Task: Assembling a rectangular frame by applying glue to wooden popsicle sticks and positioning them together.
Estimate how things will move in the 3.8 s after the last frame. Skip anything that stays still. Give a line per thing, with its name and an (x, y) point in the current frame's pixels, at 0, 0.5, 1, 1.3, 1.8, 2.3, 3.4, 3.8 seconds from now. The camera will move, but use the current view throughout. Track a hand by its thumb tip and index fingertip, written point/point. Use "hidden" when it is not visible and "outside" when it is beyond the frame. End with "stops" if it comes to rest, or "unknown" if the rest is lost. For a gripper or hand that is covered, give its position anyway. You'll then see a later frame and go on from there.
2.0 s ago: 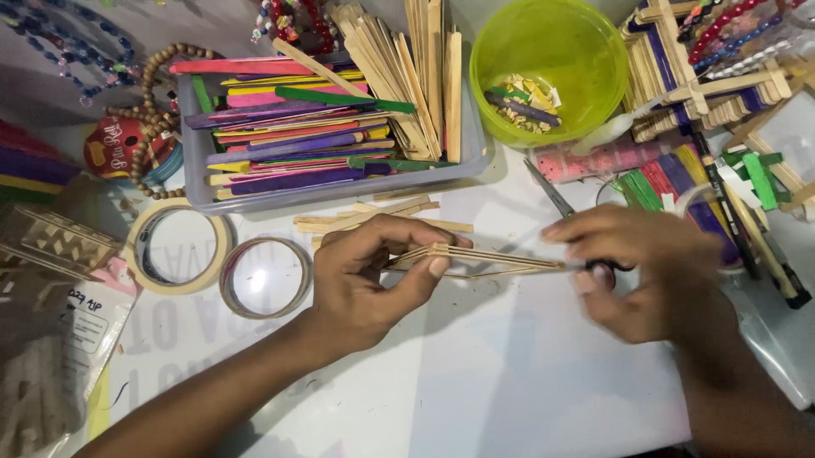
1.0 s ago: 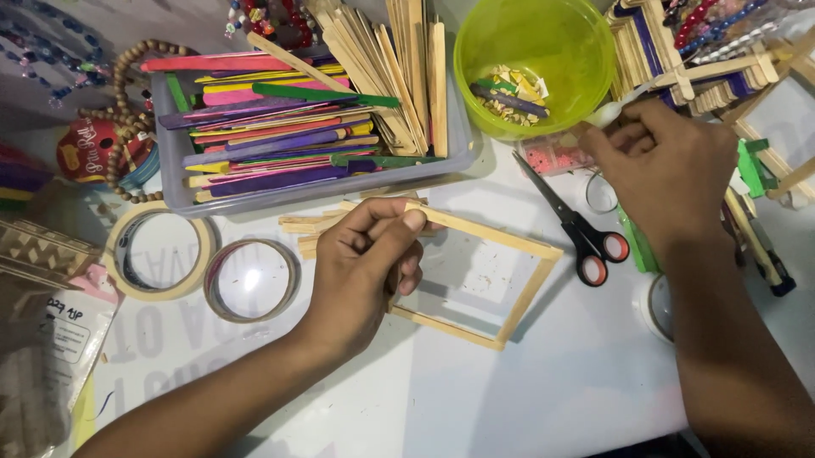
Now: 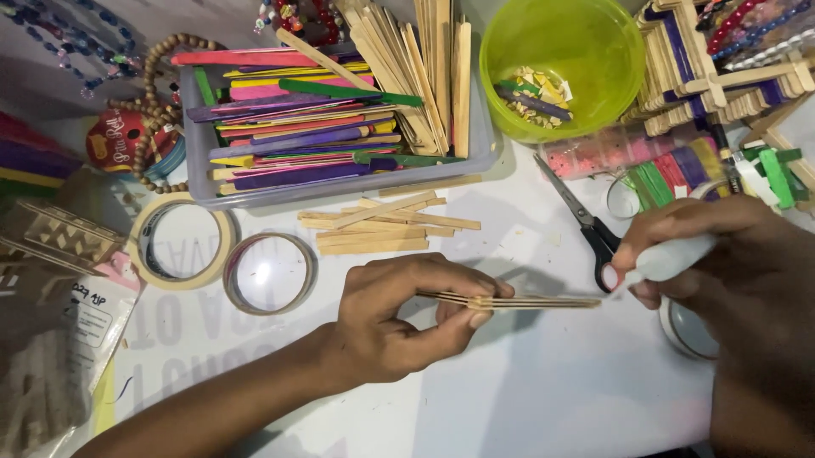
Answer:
rectangular popsicle-stick frame: (507, 302) (503, 294) (504, 322) (505, 337) (500, 347) (503, 352) (500, 344) (500, 345)
white glue bottle with long nozzle: (671, 258) (728, 240) (729, 261) (729, 304) (719, 316) (715, 319) stops
left hand: (484, 312)/(483, 288) (477, 299)/(475, 271) (484, 307)/(481, 281) (490, 319)/(491, 294) stops
right hand: (648, 273)/(659, 233) (743, 262)/(714, 215) (770, 277)/(727, 225) (741, 286)/(733, 322) (754, 326)/(720, 295) (765, 330)/(729, 296) (760, 345)/(724, 295) (761, 353)/(727, 294)

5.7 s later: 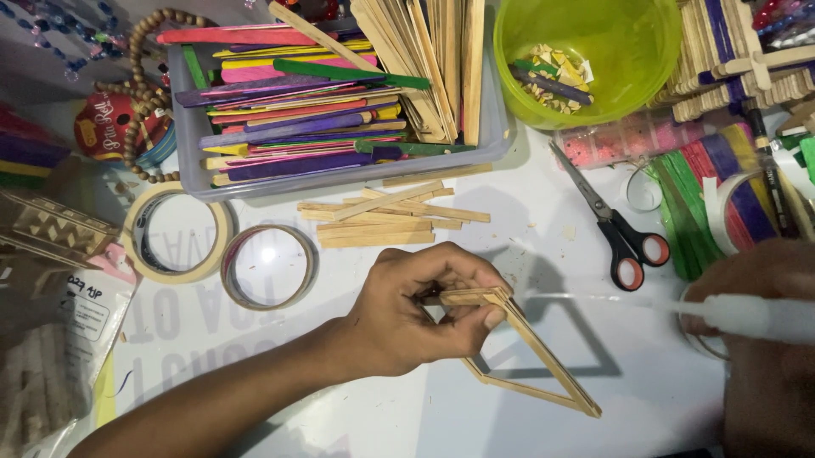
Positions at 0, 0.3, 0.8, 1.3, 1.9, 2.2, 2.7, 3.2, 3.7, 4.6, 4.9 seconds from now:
rectangular popsicle-stick frame: (511, 346) (495, 308) (484, 260) (510, 263) (510, 285) (504, 303) (497, 292) (501, 291) (509, 298) (520, 282) (518, 299)
white glue bottle with long nozzle: (760, 318) (775, 208) (652, 255) (695, 230) (677, 227) (661, 222) (657, 236) (657, 233) (658, 224) (679, 216) (668, 225)
left hand: (499, 313)/(496, 291) (469, 259)/(462, 246) (426, 208)/(424, 202) (449, 236)/(445, 215) (448, 233)/(445, 207) (437, 254)/(472, 233) (435, 214)/(456, 226) (448, 231)/(478, 220) (451, 229)/(453, 214) (484, 361)/(479, 256) (416, 248)/(457, 229)
right hand: (741, 319)/(708, 319) (729, 207)/(707, 194) (567, 277)/(609, 254) (599, 244)/(650, 239) (591, 249)/(631, 240) (586, 256)/(624, 236) (580, 262)/(616, 252) (581, 257)/(614, 247) (585, 256)/(621, 239) (602, 246)/(639, 231) (594, 260)/(628, 241)

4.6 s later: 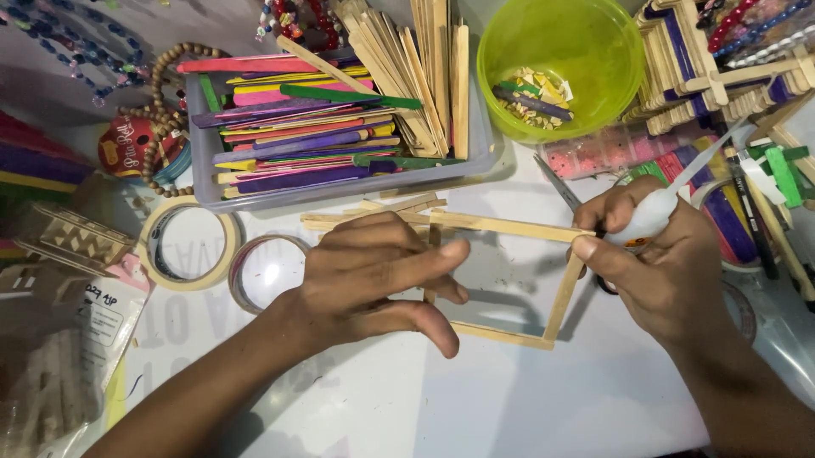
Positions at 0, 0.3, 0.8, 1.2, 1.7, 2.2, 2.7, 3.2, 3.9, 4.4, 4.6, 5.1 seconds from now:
rectangular popsicle-stick frame: (500, 277) (498, 293) (494, 327) (512, 323) (502, 361) (483, 354) (470, 355) (464, 296) (477, 293) stops
white glue bottle with long nozzle: (647, 216) (637, 224) (602, 253) (631, 245) (679, 233) (753, 228) (736, 260) (735, 255) (735, 303) (729, 308) stops
left hand: (464, 347)/(453, 245) (402, 244)/(436, 224) (514, 293)/(519, 267) (525, 294)/(523, 293) (497, 303)/(512, 302) (488, 290)/(498, 293) (485, 296)/(490, 297) (482, 276)/(487, 279) (478, 295)/(439, 301) stops
right hand: (579, 246)/(612, 231) (572, 259)/(602, 240) (547, 294)/(575, 272) (567, 290)/(590, 269) (647, 256)/(633, 212) (725, 211)/(730, 270) (736, 283)/(704, 311) (734, 253)/(724, 286) (754, 298)/(726, 291) (715, 289)/(741, 320) (717, 291)/(748, 325) (733, 284)/(722, 295)

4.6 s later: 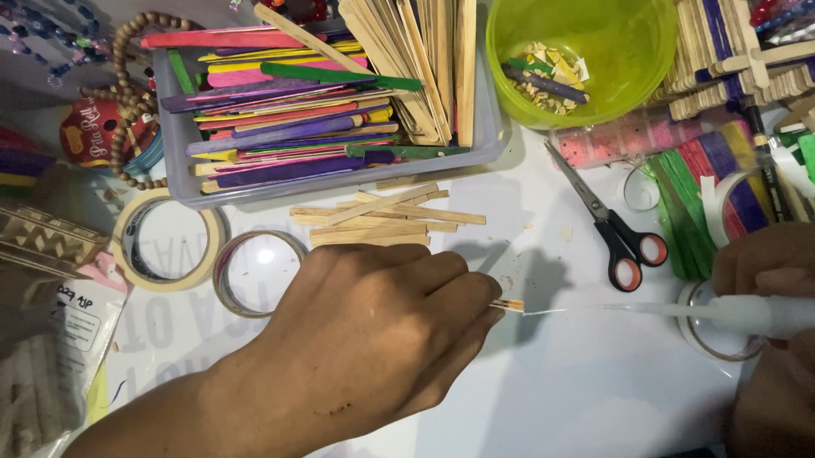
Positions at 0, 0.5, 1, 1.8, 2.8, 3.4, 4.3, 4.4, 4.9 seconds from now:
white glue bottle with long nozzle: (764, 316) (759, 314) (759, 316) (758, 318) (753, 312) (786, 224) (613, 294) (620, 292) (611, 256)
left hand: (495, 311)/(450, 314) (495, 308)/(448, 313) (493, 308)/(443, 314) (494, 311)/(443, 314) (494, 307)/(442, 314) (501, 301)/(484, 293) (537, 314)/(526, 246) (536, 304)/(526, 214) (510, 268)/(515, 253)
right hand: (756, 301)/(784, 335) (772, 292)/(756, 302) (749, 304)/(780, 338) (741, 283)/(772, 350) (775, 336)/(754, 287) (812, 192)/(655, 252) (550, 288)/(551, 277) (557, 281)/(559, 271) (560, 260)/(545, 256)

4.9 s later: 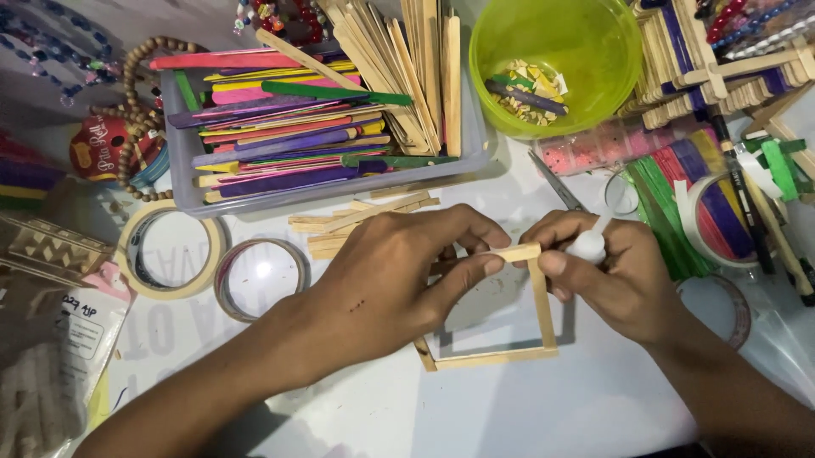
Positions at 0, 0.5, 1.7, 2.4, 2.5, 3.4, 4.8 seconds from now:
rectangular popsicle-stick frame: (481, 309) (464, 294) (449, 266) (498, 322) (496, 331) (491, 354) (482, 352)
white glue bottle with long nozzle: (586, 248) (677, 149) (632, 129) stops
left hand: (495, 263)/(500, 249) (464, 263)/(472, 238) (442, 236)/(434, 239) (509, 299)/(500, 263) (508, 309)/(496, 262) (512, 345)/(495, 297) (510, 284)/(504, 277)
right hand: (545, 258)/(532, 255) (668, 145)/(650, 124) (676, 139)/(733, 95) (524, 296)/(518, 277) (519, 312)/(517, 286) (516, 376)/(527, 345) (528, 287)/(523, 275)

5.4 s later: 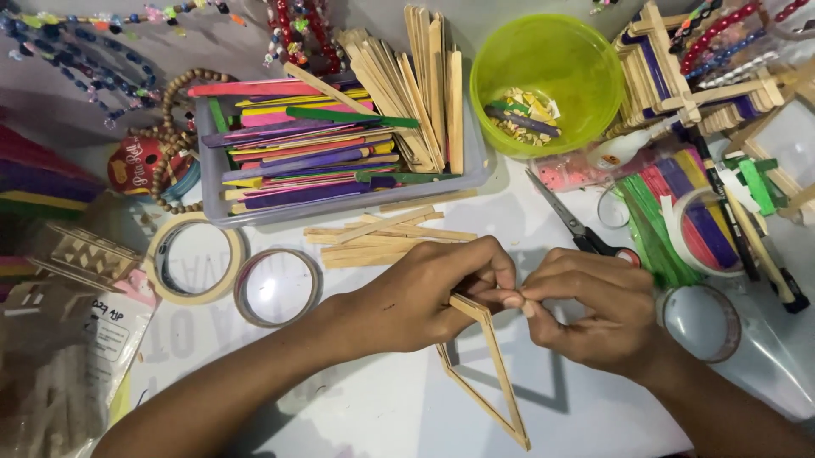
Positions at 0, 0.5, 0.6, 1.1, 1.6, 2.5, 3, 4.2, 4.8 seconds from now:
rectangular popsicle-stick frame: (479, 363) (442, 352) (440, 351) (448, 331) (455, 277) (483, 266) (495, 250) (498, 255) (502, 251)
plain wooden popsicle stick: (430, 233) hidden hidden hidden (557, 275) (539, 212) (518, 224) (515, 247) (511, 219)
left hand: (511, 305)/(503, 289) (486, 250)/(504, 250) (482, 250)/(502, 249) (436, 248)/(492, 243) (409, 245)/(453, 211) (460, 226)/(483, 203) (495, 245)/(502, 217) (491, 253)/(501, 234) (454, 209)/(471, 200)
right hand: (519, 298)/(521, 294) (496, 259)/(490, 252) (506, 265)/(492, 254) (494, 257)/(485, 240) (538, 317)/(511, 306) (565, 247)/(583, 226) (549, 248)/(561, 233) (542, 270)/(577, 258) (576, 253)/(601, 232)

